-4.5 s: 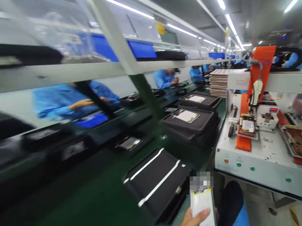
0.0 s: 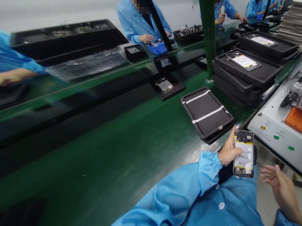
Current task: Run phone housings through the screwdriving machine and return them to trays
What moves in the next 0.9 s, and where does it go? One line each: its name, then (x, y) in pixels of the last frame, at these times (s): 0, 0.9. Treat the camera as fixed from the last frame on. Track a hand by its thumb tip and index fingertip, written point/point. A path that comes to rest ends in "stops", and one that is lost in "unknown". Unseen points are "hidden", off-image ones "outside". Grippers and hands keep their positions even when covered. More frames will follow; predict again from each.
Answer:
phone housing with white battery: (244, 153) (204, 144)
left hand: (242, 153)/(234, 127) (223, 165)/(211, 132)
right hand: (277, 167)/(269, 168) (222, 167)/(215, 157)

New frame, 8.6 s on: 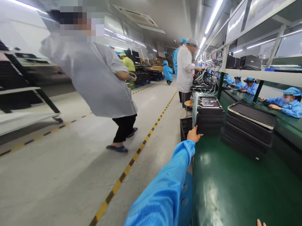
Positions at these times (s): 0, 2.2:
left hand: (202, 134)/(197, 125) (224, 133)/(227, 133)

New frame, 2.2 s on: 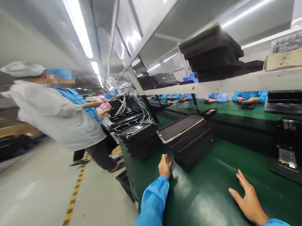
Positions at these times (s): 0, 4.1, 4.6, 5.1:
black tray with yellow tag: hidden (266, 156) (292, 207) outside
phone housing with white battery: hidden (266, 150) (288, 193) outside
left hand: (165, 156)/(171, 153) (221, 162)/(219, 163) unknown

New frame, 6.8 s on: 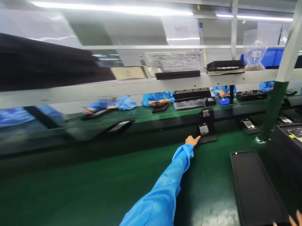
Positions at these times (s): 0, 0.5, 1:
black tray with small round sticker: (255, 187) (274, 178) (234, 203)
plain black tray: (206, 133) (204, 132) (239, 132)
phone housing with white battery: (204, 129) (204, 128) (237, 120)
left hand: (197, 130)/(197, 130) (196, 134)/(195, 133) (220, 143)/(218, 128)

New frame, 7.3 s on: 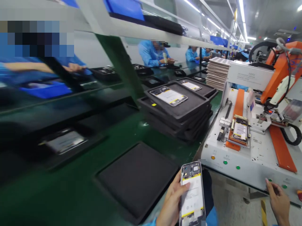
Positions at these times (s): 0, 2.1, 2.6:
phone housing with white battery: (192, 195) (185, 201) (189, 197)
left hand: (193, 184)/(187, 167) (178, 184)/(186, 168) (179, 184)/(187, 169)

